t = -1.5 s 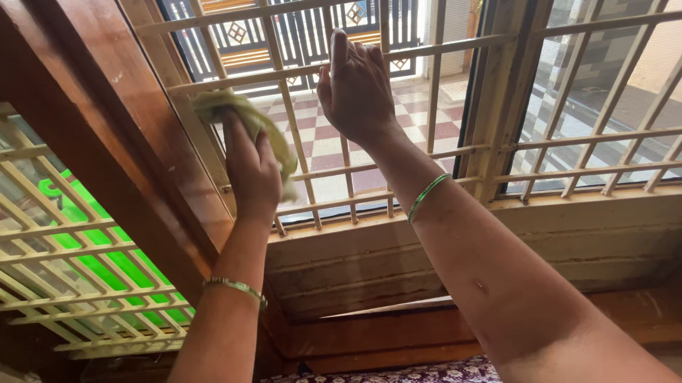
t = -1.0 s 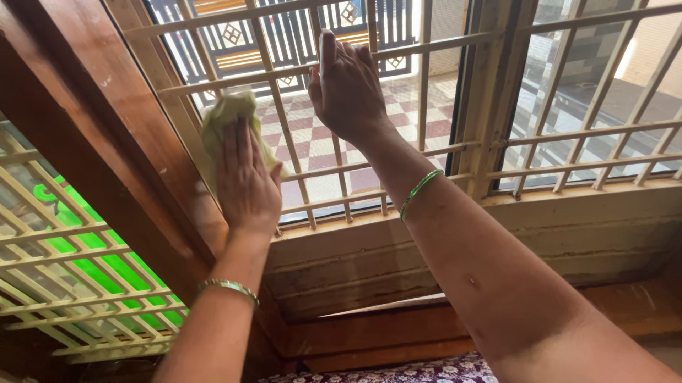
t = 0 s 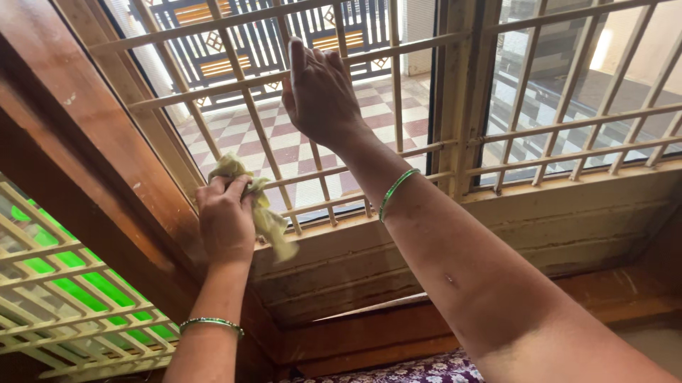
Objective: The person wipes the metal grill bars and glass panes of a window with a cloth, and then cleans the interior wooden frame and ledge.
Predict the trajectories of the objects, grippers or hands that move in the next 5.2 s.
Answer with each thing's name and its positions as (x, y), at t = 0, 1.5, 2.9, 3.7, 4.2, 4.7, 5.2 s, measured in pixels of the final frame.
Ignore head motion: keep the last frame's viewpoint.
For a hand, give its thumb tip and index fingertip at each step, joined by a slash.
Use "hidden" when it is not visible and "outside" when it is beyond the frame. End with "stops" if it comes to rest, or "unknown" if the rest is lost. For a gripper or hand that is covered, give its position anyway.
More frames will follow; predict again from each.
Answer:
light green cloth: (254, 197) (262, 123) (260, 108) (284, 166) (300, 155) (298, 87) (296, 92)
left hand: (255, 193)/(249, 177) (257, 128)/(244, 116) (263, 130)/(258, 106) (304, 184)/(282, 158) (289, 163)/(288, 130) (247, 102)/(253, 103) (261, 117)/(278, 136)
right hand: (288, 79)/(294, 41) (284, 84)/(289, 40) (295, 87)/(291, 43) (295, 83)/(291, 37) (306, 152)/(308, 122) (311, 117)/(299, 98) (311, 120)/(296, 98)

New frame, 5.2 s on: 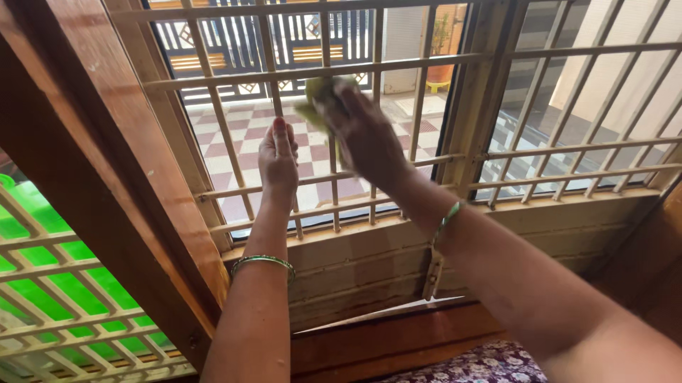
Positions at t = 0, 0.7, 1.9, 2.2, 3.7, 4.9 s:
light green cloth: (325, 101) (326, 157) (334, 124) (322, 162) (347, 155) (364, 85)
right hand: (336, 130)/(325, 107) (335, 157)/(336, 149) (343, 108)/(342, 103) (322, 167)/(322, 158) (335, 189)/(338, 158) (369, 126)/(368, 113)

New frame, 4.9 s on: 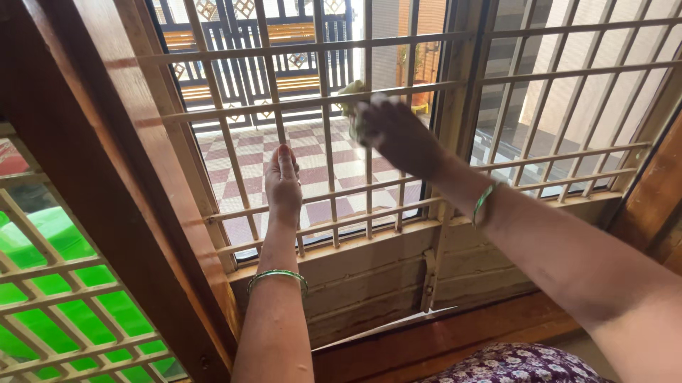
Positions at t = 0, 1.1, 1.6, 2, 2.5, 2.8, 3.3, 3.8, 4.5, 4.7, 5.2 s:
light green cloth: (358, 112) (363, 132) (359, 127) (363, 150) (362, 161) (360, 160) (370, 198) (404, 179) (406, 118) (402, 165) (402, 171)
right hand: (364, 147)/(363, 136) (370, 136)/(373, 123) (367, 128)/(368, 106) (372, 146)/(367, 134) (367, 166)/(364, 150) (367, 171)/(359, 154) (373, 199)/(373, 179) (393, 189)/(403, 169) (405, 123)/(403, 116) (402, 169)/(393, 157) (405, 173)/(395, 160)

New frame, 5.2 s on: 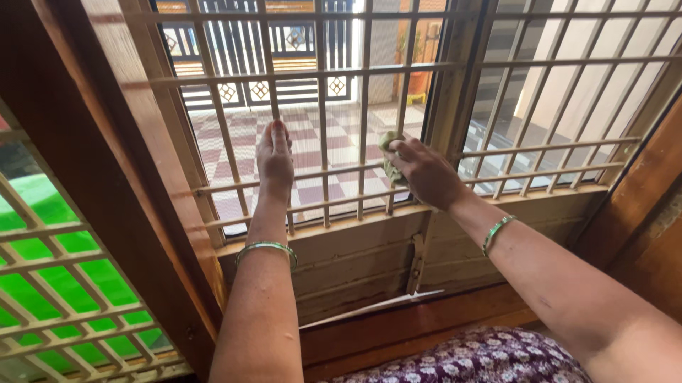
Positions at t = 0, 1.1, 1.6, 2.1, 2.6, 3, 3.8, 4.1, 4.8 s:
light green cloth: (392, 152) (391, 160) (389, 166) (388, 152) (387, 149) (451, 82) (426, 163) (374, 178) (399, 184)
right hand: (395, 155)/(385, 141) (404, 146)/(406, 130) (390, 153)/(387, 150) (401, 153)/(396, 130) (394, 144)/(401, 127) (454, 93)/(453, 81) (422, 162)/(433, 142) (388, 172)/(396, 156) (401, 183)/(408, 173)

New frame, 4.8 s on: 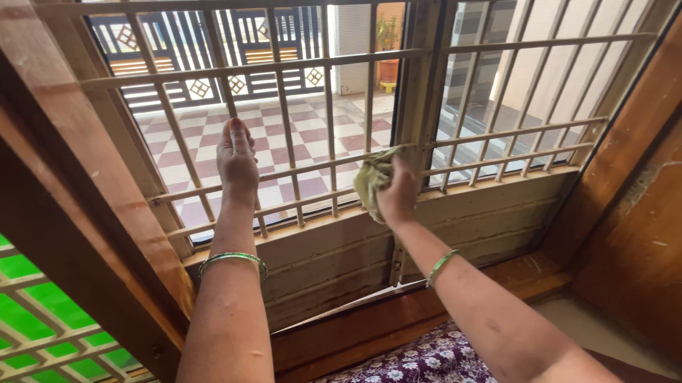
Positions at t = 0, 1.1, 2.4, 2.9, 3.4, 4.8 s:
light green cloth: (373, 179) (386, 187) (318, 205) (279, 197) (294, 206) (275, 206)
left hand: (234, 122)/(251, 140) (244, 187)/(227, 163) (267, 207)/(248, 199) (265, 209)/(251, 199) (265, 207)/(248, 197) (264, 213)/(253, 195)
right hand: (375, 178)/(381, 167) (392, 191)/(392, 173) (322, 222)/(323, 194) (293, 226)/(285, 195) (310, 198)/(308, 178) (284, 213)/(275, 194)

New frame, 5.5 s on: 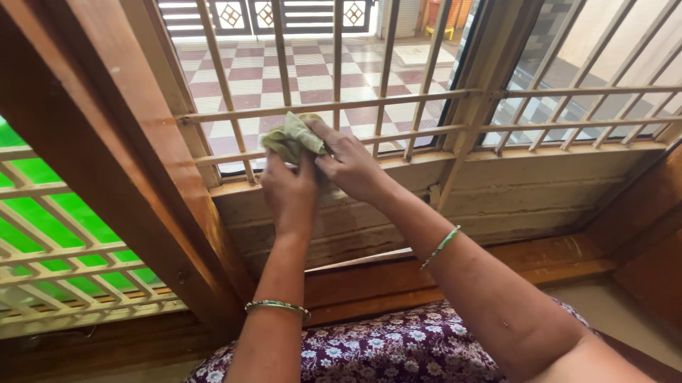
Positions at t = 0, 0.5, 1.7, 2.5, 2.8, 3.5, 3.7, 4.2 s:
light green cloth: (293, 138) (317, 122) (277, 144) (290, 147) (282, 154) (255, 153) (267, 168) (237, 184)
left hand: (306, 146)/(281, 137) (343, 146)/(321, 126) (275, 135)/(263, 142) (285, 132)/(272, 126) (258, 152)/(257, 139) (276, 166)/(215, 147) (286, 176)/(228, 158) (249, 175)/(226, 168)
right hand: (319, 154)/(305, 122) (349, 161)/(347, 141) (360, 174)/(343, 144) (356, 171)/(343, 142) stops

